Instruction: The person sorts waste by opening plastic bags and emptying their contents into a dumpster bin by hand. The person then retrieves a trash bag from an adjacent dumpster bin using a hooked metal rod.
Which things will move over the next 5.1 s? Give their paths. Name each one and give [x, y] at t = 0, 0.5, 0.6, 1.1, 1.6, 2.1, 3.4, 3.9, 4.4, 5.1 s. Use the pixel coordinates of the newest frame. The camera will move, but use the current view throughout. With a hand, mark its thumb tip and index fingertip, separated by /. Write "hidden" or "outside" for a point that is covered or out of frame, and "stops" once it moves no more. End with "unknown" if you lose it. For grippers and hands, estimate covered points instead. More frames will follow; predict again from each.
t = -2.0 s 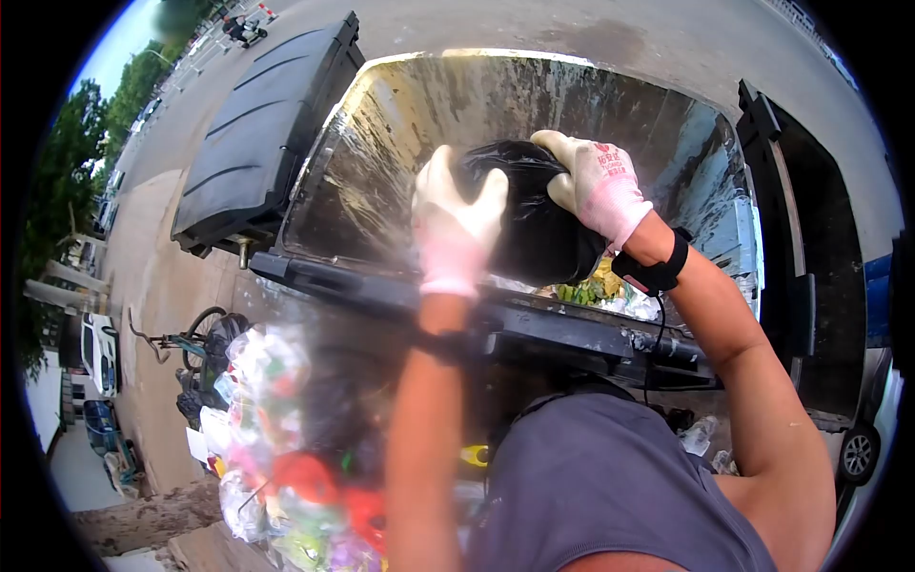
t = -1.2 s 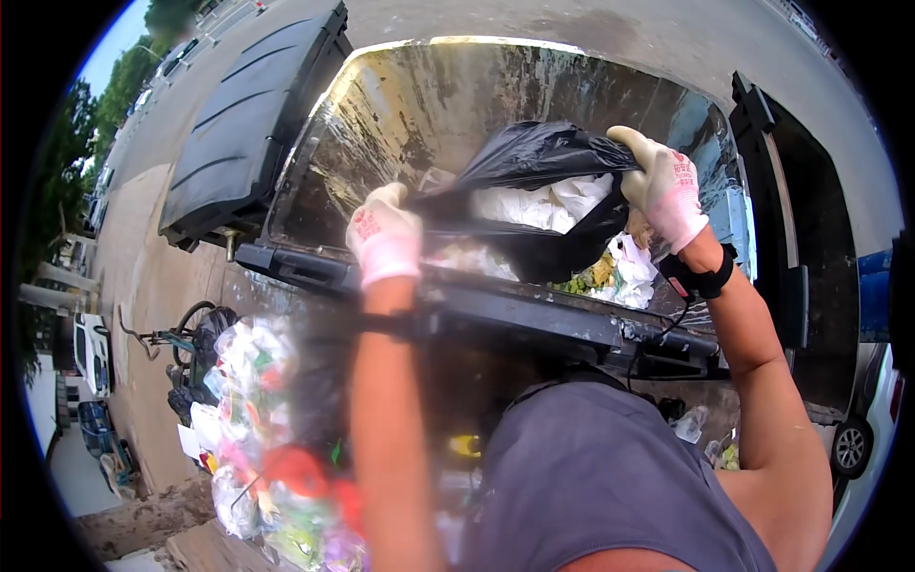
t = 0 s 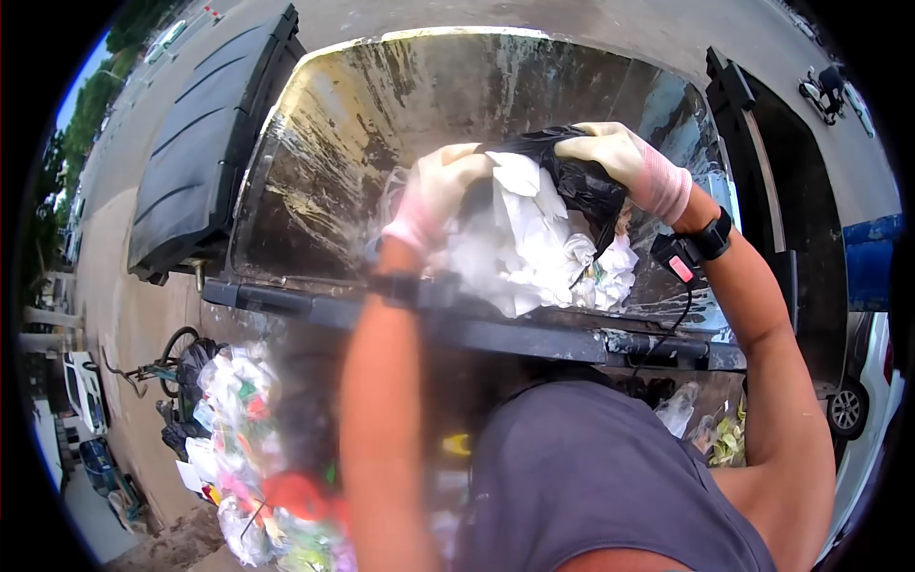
black plastic bag: [569, 172] [488, 147] [499, 149] [463, 145] [447, 146] [453, 145] [416, 142] [350, 91] [261, 142] [281, 417]
left hand: [491, 171]/[490, 152] [459, 139]/[460, 144] [478, 141]/[473, 142] [467, 137]/[450, 100] [411, 133]/[404, 127] [384, 146]/[383, 132] [401, 185]/[385, 156] [315, 125]/[332, 101] [202, 209]/[215, 178] [285, 486]/[280, 463]
right hand: [579, 171]/[556, 152] [546, 165]/[533, 137] [538, 159]/[533, 143] [495, 96]/[485, 93] [496, 122]/[482, 108] [510, 124]/[501, 113] [526, 132]/[520, 126] [456, 204]/[455, 184] [523, 234]/[512, 197] [441, 354]/[415, 310]

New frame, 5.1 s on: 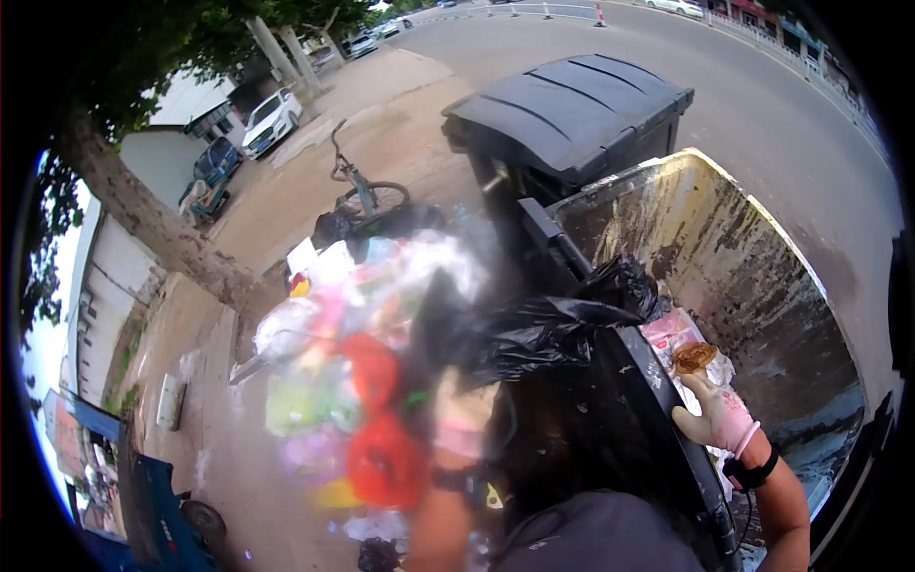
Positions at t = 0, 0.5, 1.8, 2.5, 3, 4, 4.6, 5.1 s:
black plastic bag: [522, 332] [363, 539] outside stops
small red plastic bag: [386, 460] [386, 460] [386, 460] [386, 460] [386, 460] [417, 439] [444, 436] [444, 437]
left hand: [455, 367]/[472, 351] [367, 545]/[374, 532] outside [339, 510]/[324, 514] [366, 496]/[364, 492] [424, 442]/[427, 435] [416, 462]/[419, 454] [371, 465]/[353, 459]
right hand: [683, 414]/[689, 378] [603, 363]/[616, 321] [602, 328]/[617, 292] [573, 339]/[582, 306] [387, 457]/[403, 432] [447, 421]/[445, 418] [459, 395]/[455, 390] [452, 397]/[451, 393]

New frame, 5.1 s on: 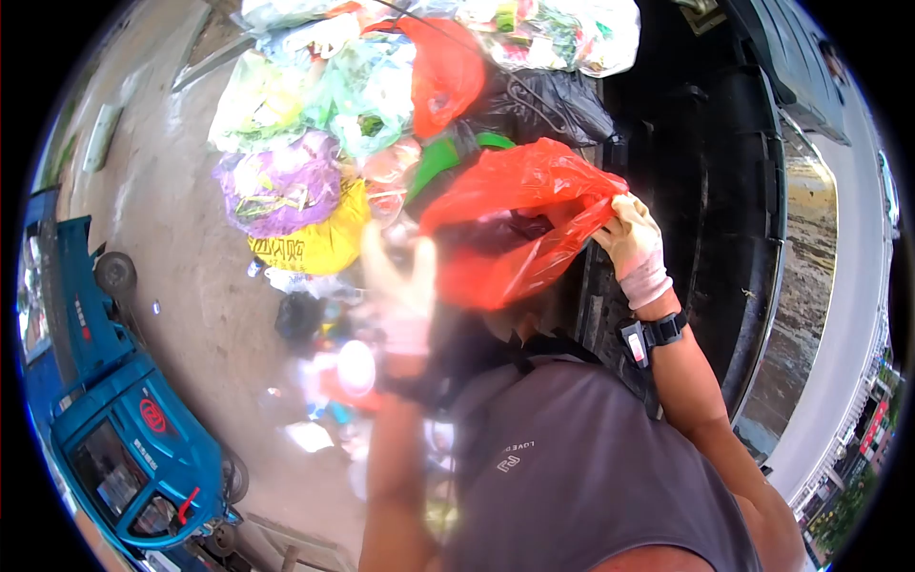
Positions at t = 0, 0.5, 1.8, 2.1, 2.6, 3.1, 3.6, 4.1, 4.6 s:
small red plastic bag: [518, 222] [474, 246] [275, 307] stops
translucent green plastic bag: [363, 97] [363, 97] [363, 97] [363, 97] [361, 90] [344, 90] [373, 88] [362, 80] [469, 175]
left hand: [426, 245]/[387, 222] [465, 273]/[477, 263] [373, 234]/[337, 219] [427, 107]/[369, 91] [405, 113]/[384, 105] [391, 101]/[391, 84] [317, 103]/[288, 109] [241, 92]/[256, 78] [347, 131]/[361, 104]
right hand: [624, 201]/[614, 190] [501, 291]/[492, 280] [520, 285]/[504, 269] [587, 284]/[578, 264] [595, 262]/[586, 243] [423, 149]/[432, 94] [429, 78]/[428, 75] [474, 49]/[465, 44] [641, 128]/[609, 119]

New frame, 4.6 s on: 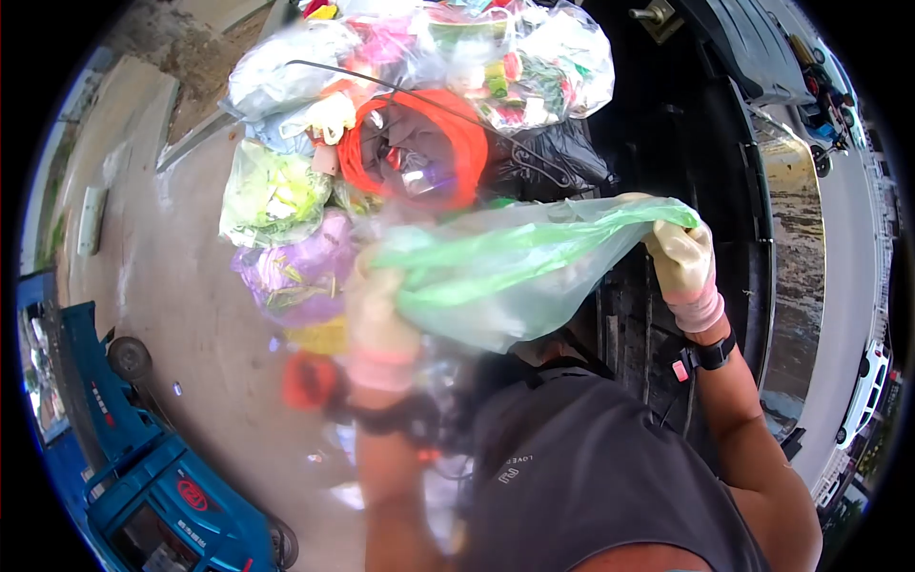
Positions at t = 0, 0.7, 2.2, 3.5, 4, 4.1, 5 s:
translucent green plastic bag: [515, 269] [590, 274] [622, 275] [838, 305] [850, 301] [846, 297] [839, 299]
left hand: [420, 262]/[422, 229] [548, 295]/[534, 254] [579, 298]/[587, 278] [800, 275]/[796, 271] [836, 290]/[832, 265] [834, 275]/[827, 263] [872, 285]/[864, 270]
right hand: [657, 219]/[626, 205] [694, 268]/[713, 233] [665, 281]/[656, 281] [863, 326]/[868, 315] [867, 312]/[869, 299] [867, 305]/[867, 292] [836, 299]/[833, 286]

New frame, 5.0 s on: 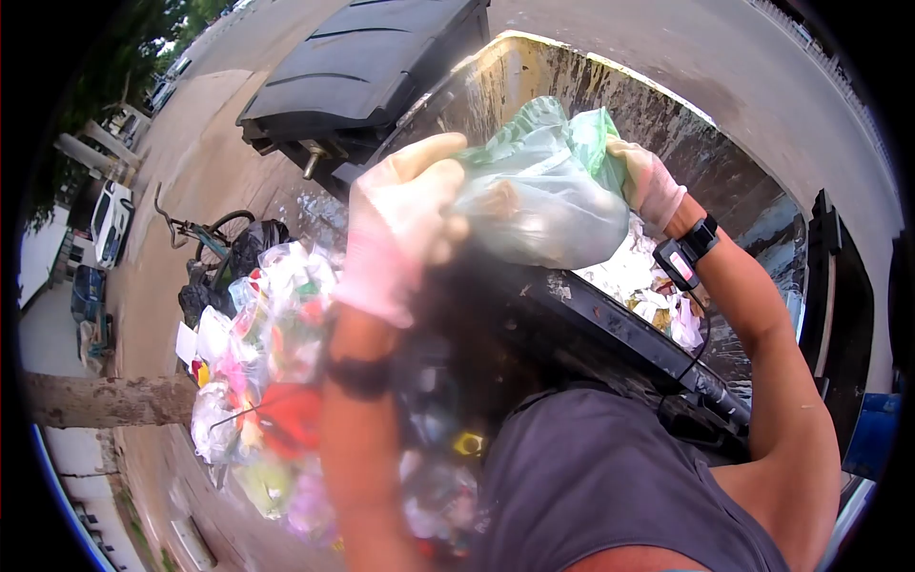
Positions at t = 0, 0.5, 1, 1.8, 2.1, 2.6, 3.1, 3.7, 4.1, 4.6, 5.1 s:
translucent green plastic bag: [540, 193] [581, 196] [575, 203] [638, 164] [625, 135] [613, 109] [565, 119] [475, 270] [420, 364] [451, 518] outside
left hand: [455, 156]/[458, 151] [545, 111]/[549, 97] [595, 91]/[600, 77] [572, 135]/[566, 144] [554, 72]/[550, 78] [523, 69]/[508, 67] [555, 163]/[553, 167] [425, 369]/[446, 360] [404, 429]/[414, 412] [458, 547]/[449, 543] outside
right hand: [607, 143]/[587, 141] [621, 127]/[631, 81] [581, 150]/[579, 143] [692, 96]/[677, 99] [722, 103]/[702, 101] [701, 100]/[685, 107] [639, 132]/[629, 151] [490, 333]/[491, 329] [438, 435]/[432, 429] [350, 507]/[339, 505] [334, 530]/[328, 528]

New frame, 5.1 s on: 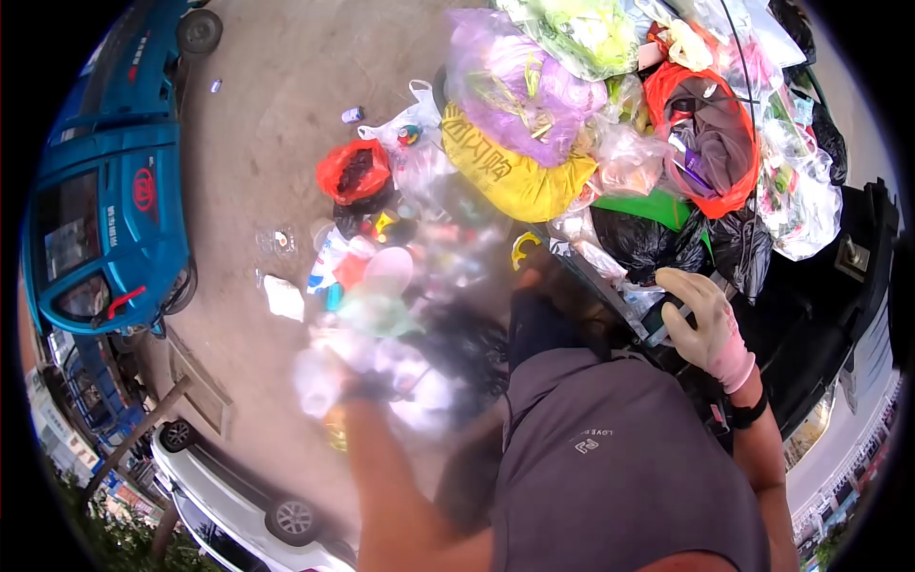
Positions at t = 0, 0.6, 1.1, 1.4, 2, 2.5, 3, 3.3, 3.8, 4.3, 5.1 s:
red plastic bag with dark cloth: [703, 139] [703, 139] [711, 135] [711, 176] [668, 215] [648, 231] [647, 231] [648, 232] [649, 228] [655, 227] [744, 326]
left hand: [334, 339]/[329, 347] [678, 192]/[680, 161] [730, 218]/[726, 216] [696, 265]/[696, 262] [639, 277]/[650, 273] [658, 210]/[651, 193] [669, 226]/[669, 205] [671, 228]/[670, 208] [674, 223]/[681, 200] [695, 250]/[695, 210] [737, 328]/[749, 312]
right hand: [674, 309]/[668, 283] [693, 329]/[697, 305] [756, 295]/[761, 280] [746, 231]/[760, 222] [724, 281]/[720, 274] [699, 297]/[695, 292] [712, 285]/[707, 282] [713, 286]/[709, 283] [722, 282]/[723, 277] [740, 264]/[730, 263] [795, 426]/[785, 433]

